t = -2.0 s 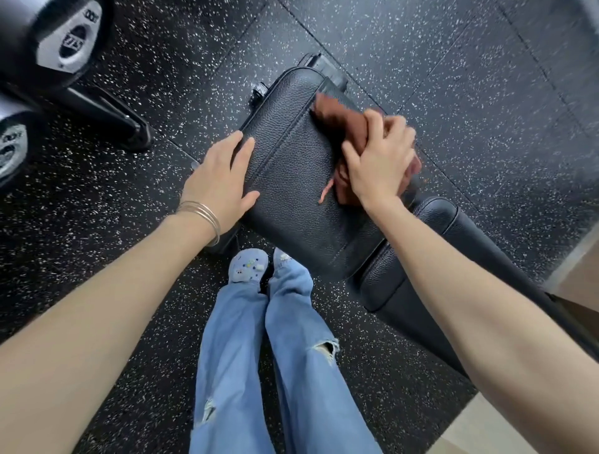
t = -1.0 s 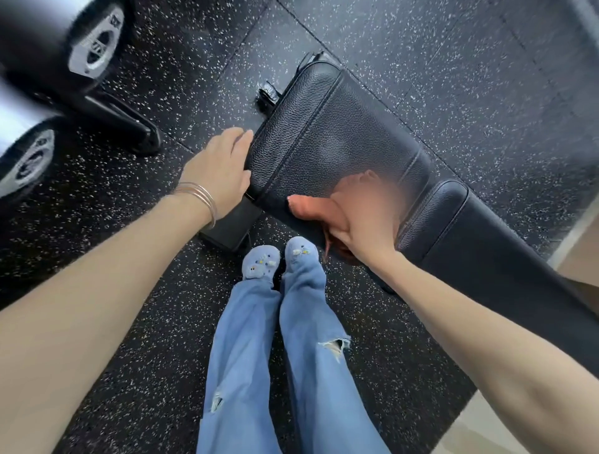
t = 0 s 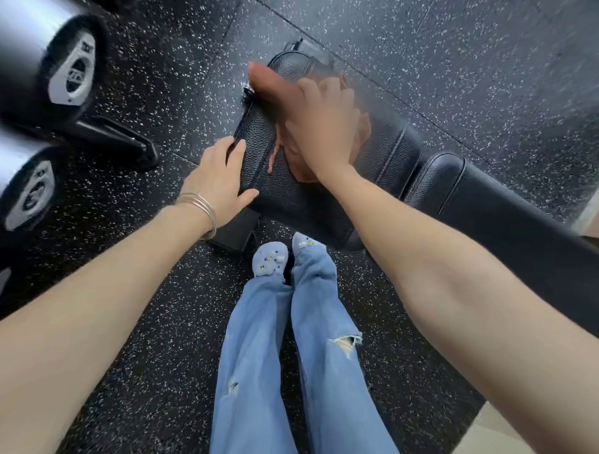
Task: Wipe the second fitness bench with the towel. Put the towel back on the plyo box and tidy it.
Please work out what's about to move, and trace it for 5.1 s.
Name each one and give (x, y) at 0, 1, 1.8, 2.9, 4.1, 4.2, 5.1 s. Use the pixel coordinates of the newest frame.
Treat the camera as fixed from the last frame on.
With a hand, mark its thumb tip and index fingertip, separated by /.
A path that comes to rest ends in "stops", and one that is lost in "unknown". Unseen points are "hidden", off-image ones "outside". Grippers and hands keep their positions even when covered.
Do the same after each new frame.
brown towel: (309, 126) (374, 260) hidden hidden hidden hidden hidden
left hand: (254, 187)/(236, 135) (269, 206)/(268, 154) unknown
right hand: (287, 123)/(301, 87) (359, 275)/(364, 245) unknown

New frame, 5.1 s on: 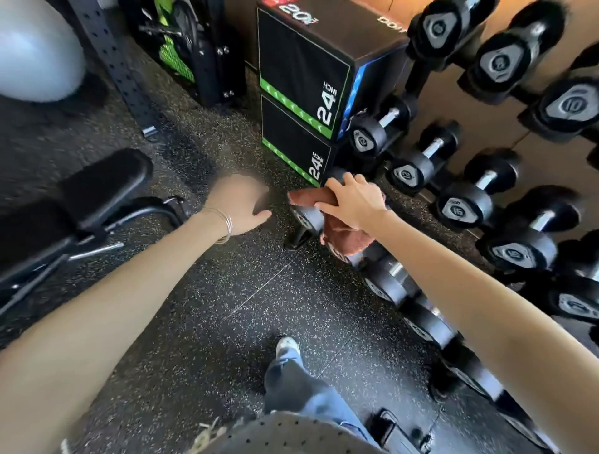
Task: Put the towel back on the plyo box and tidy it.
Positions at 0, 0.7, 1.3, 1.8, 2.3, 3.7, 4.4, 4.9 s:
brown towel: (339, 221) (303, 136) (289, 92) (304, 59) (310, 41) (334, 33) (334, 28) (332, 32)
left hand: (270, 208)/(266, 182) (250, 126)/(249, 110) (247, 73)/(249, 63) (271, 41)/(272, 33) (280, 24)/(284, 18) (330, 24)/(329, 26) (325, 13)/(331, 13) (326, 20)/(327, 22)
right hand: (317, 203)/(330, 185) (284, 120)/(295, 111) (275, 76)/(288, 73) (291, 45)/(301, 42) (300, 29)/(310, 28) (348, 31)/(349, 31) (356, 30)/(358, 34) (348, 27)/(348, 26)

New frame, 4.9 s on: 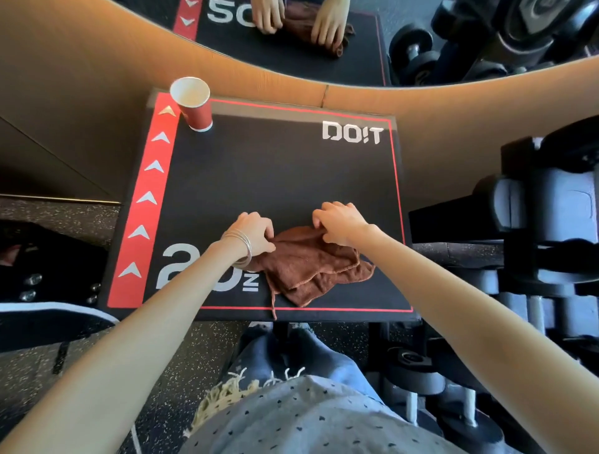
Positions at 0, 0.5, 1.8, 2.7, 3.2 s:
brown towel: (307, 262) (316, 233) (323, 236) (327, 231) (339, 184)
left hand: (273, 243)/(271, 236) (289, 228)/(295, 214) (285, 260)/(280, 247) (319, 251)/(310, 211) (330, 190)/(325, 166)
right hand: (325, 231)/(316, 221) (356, 230)/(346, 219) (383, 219)/(374, 213) (339, 241)/(348, 214) (350, 193)/(358, 168)

